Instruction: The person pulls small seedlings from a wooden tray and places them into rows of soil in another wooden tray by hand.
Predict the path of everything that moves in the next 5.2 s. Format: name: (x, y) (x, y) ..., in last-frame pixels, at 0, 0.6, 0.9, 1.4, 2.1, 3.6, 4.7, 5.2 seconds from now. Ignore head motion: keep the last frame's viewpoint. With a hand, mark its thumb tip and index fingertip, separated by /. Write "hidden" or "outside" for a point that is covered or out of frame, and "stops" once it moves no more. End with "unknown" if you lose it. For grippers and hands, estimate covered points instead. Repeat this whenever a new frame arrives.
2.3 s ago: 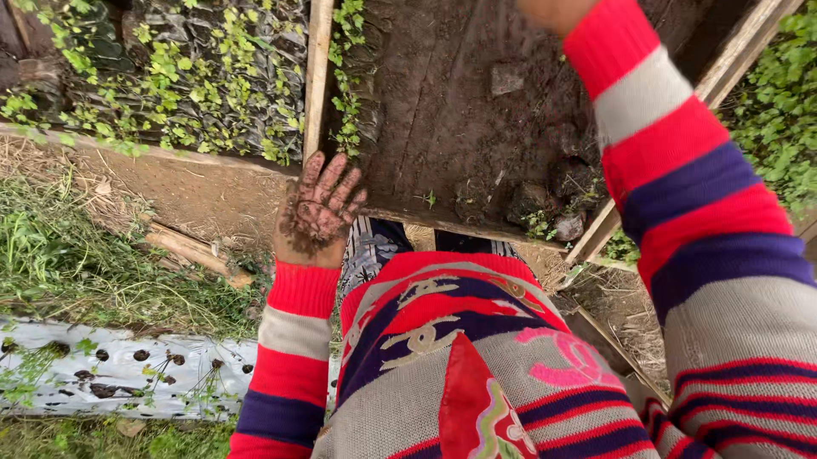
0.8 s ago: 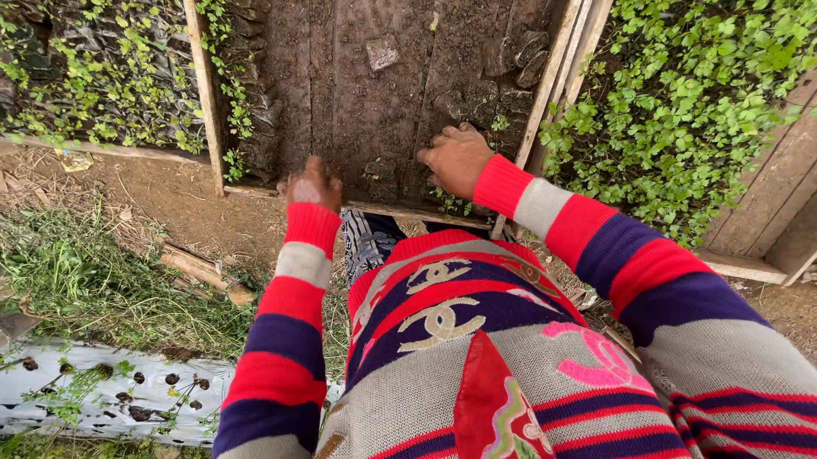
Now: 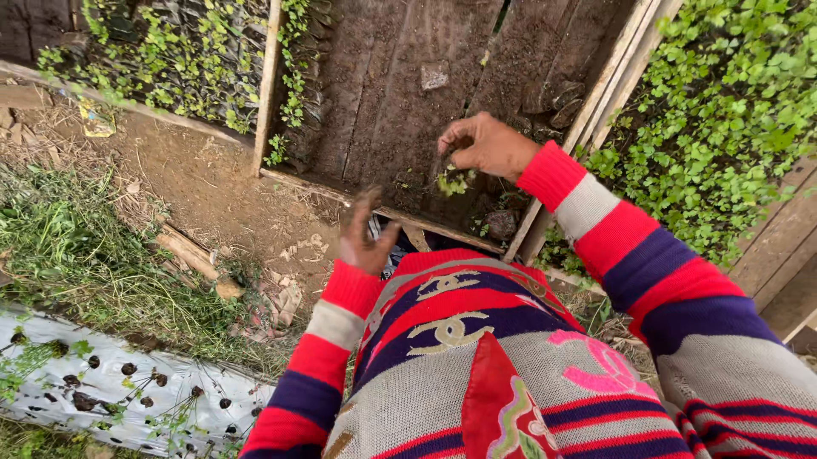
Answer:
soil bag with leafy seedling: (449, 172) (407, 137) (390, 114) (375, 44) (784, 73) hidden hidden hidden
left hand: (396, 224)/(379, 197) (394, 170)/(369, 139) (373, 162)/(369, 138) (323, 94)/(313, 88) (383, 168)/(385, 168) (403, 201)/(402, 195) (309, 119)/(305, 123) (291, 89)/(306, 100)
right hand: (456, 167)/(440, 160) (409, 165)/(403, 136) (393, 147)/(390, 122) (379, 96)/(375, 59) (696, 106)/(737, 75) (726, 68)/(726, 66) (433, 155)/(434, 117) (347, 190)/(343, 163)

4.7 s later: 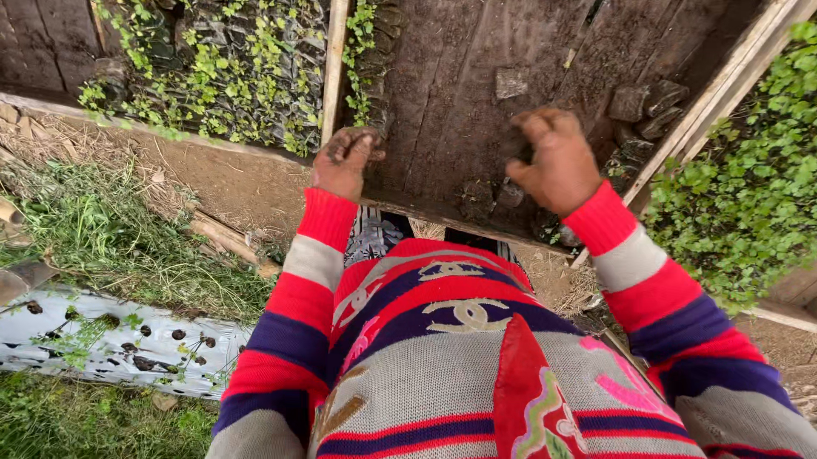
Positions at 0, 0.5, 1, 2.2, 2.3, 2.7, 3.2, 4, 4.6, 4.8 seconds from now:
small gray-brown soil bag: (511, 83) (511, 83) (504, 90) (540, 155) (539, 154) (419, 155) (421, 159) (426, 165) stops
small brown soil bag: (511, 194) (511, 194) (511, 194) (511, 194) (511, 194) (511, 194) (511, 197) (473, 197) hidden hidden
left hand: (383, 143)/(376, 146) (370, 120)/(376, 120) (380, 136)/(394, 137) (343, 152)/(370, 151) (348, 152)/(375, 152) (402, 133)/(403, 127) (441, 167)/(434, 150) (413, 147)/(414, 138) (406, 163)/(396, 159) (415, 157)/(403, 141)
right hand: (511, 170)/(513, 129) (414, 203)/(408, 175) (503, 99)/(513, 77) (537, 180)/(548, 159) (537, 173)/(547, 153) (417, 173)/(417, 154) (518, 212)/(515, 192) (467, 209)/(465, 179) (490, 193)/(481, 165) (565, 195)/(549, 183)

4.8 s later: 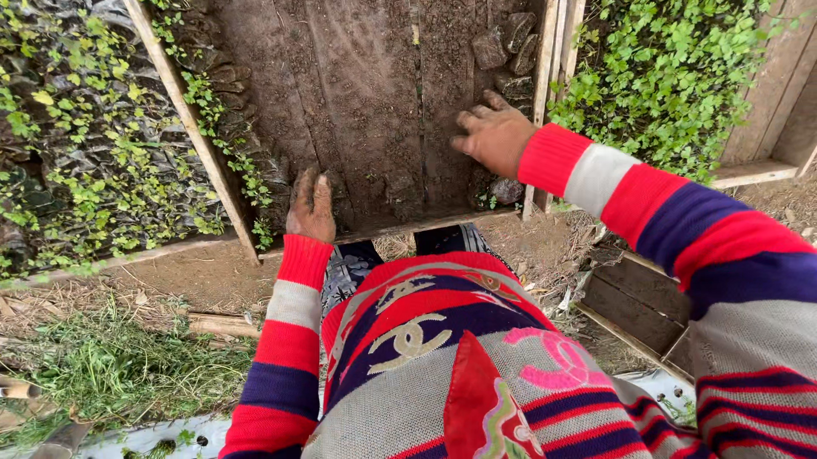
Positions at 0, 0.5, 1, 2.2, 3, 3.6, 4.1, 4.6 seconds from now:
soil bag with tiny sprout: (482, 144) (473, 142) (389, 174) hidden (395, 180) (395, 180) (395, 180) hidden
square brown soil bag: (489, 50) (489, 50) (489, 50) (493, 54) (490, 29) (501, 31) (462, 58) (365, 201)
left hand: (322, 186)/(311, 174) (341, 192)/(330, 179) (363, 177)/(362, 160) (401, 192)/(405, 162) (354, 226)/(343, 209) (364, 258)/(353, 243) (344, 259)/(333, 244) (307, 205)/(293, 189)
right hand: (477, 157)/(459, 153) (486, 157)/(463, 150) (400, 179)/(393, 160) (507, 93)/(488, 68) (502, 33)/(484, 32) (536, 56)/(490, 31) (472, 107)/(457, 70) (385, 217)/(363, 192)

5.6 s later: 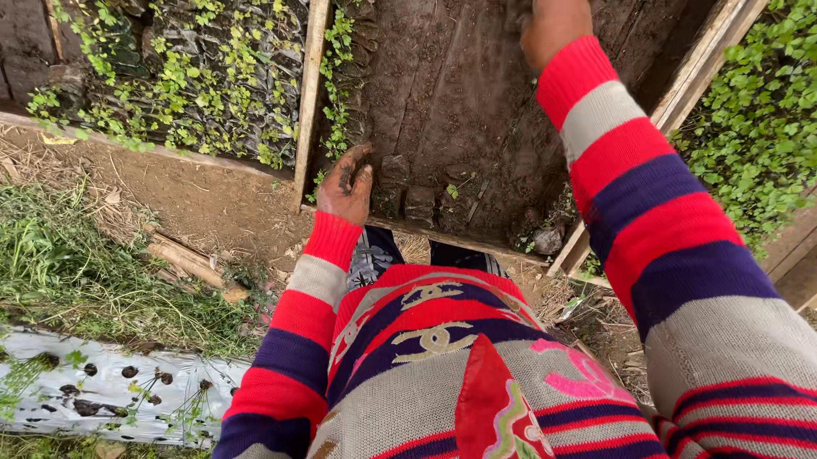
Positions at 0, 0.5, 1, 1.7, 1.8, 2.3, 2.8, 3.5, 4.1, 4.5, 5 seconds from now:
small whitish soil bag: (525, 18) (418, 188) hidden hidden hidden hidden hidden hidden hidden hidden hidden
dark muddy soil bag: hidden hidden hidden (571, 158) (563, 154) (422, 157) (441, 159) stops
thin green seedling: hidden hidden hidden hidden hidden (421, 164) (419, 161) (415, 158) (433, 144) outside outside
left hand: (366, 175)/(366, 155) (403, 172)/(411, 152) (430, 200)/(432, 186) (386, 181)/(386, 162) (380, 174)/(381, 154) (405, 143)/(407, 132) (445, 171)/(405, 145) (401, 167)/(398, 158) (362, 186)/(357, 175) (339, 193)/(341, 181) (332, 180)/(334, 170)
right hand: (528, 14)/(537, 4) (432, 210)/(416, 191) (593, 194)/(576, 156) (567, 194)/(561, 154) (559, 187)/(556, 156) (438, 177)/(426, 130) (557, 152)/(550, 136) (460, 176)/(462, 172) (467, 158)/(462, 156) outside outside

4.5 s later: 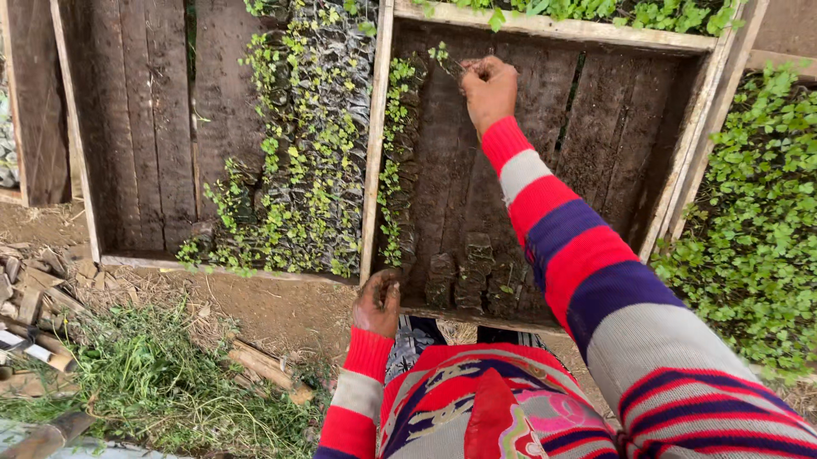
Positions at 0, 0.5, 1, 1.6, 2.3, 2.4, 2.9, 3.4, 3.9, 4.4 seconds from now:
thin green seedling: (442, 55) (439, 74) hidden hidden hidden hidden hidden hidden hidden hidden
dark crumbly soil bag: hidden hidden (602, 289) (591, 281) (509, 285) (506, 283) (450, 233) (440, 252) stops
rounded gray soil bag: (609, 320) (609, 320) (609, 320) (609, 320) (609, 320) (609, 320) (609, 320) (609, 320) (591, 312) (574, 276)
clump of soil and sprouts: hidden hidden hidden hidden (483, 299) (482, 300) (425, 310) (429, 307) (492, 299) (492, 318)
left hand: (395, 292)/(396, 281) (389, 283)/(390, 274) (462, 283)/(466, 278) (499, 316)/(502, 305) (499, 280)/(503, 277) (491, 282)/(500, 280) (418, 292)/(442, 288) (419, 288)/(450, 276) (502, 289)/(526, 291) (496, 299)/(499, 319)
right hand: (471, 82)/(464, 83) (442, 72)/(426, 65) (605, 280)/(593, 267) (596, 295)/(576, 261) (512, 299)/(500, 277) (509, 297)/(496, 277) (458, 249)/(445, 228) (515, 241)/(501, 242) (584, 326)/(575, 311) (572, 273)/(564, 265)

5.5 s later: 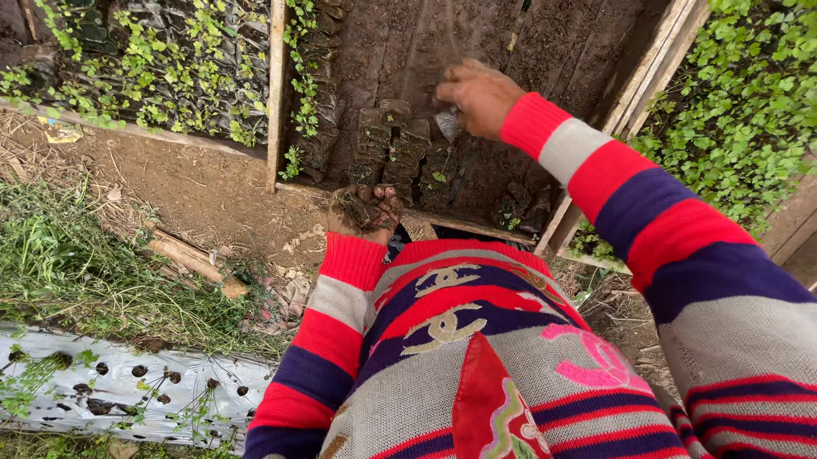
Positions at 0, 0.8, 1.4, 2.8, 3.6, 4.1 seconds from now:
pale square soil bag: (448, 124) (420, 125) stops
clump of soil and sprouts: (359, 208) (371, 207) (397, 215) (407, 223) stops
small dark soil plug: (514, 201) (514, 201) (502, 208) (519, 181) (513, 177) (514, 167)
left hand: (355, 194)/(358, 204) (373, 191)/(376, 201) (396, 198)/(406, 207) (403, 207)/(418, 217) stops
right hand: (467, 127)/(441, 114) (452, 135)/(443, 134) (503, 234)/(488, 213) (529, 196)/(533, 178) (522, 183)/(515, 171) (515, 189)/(513, 163)

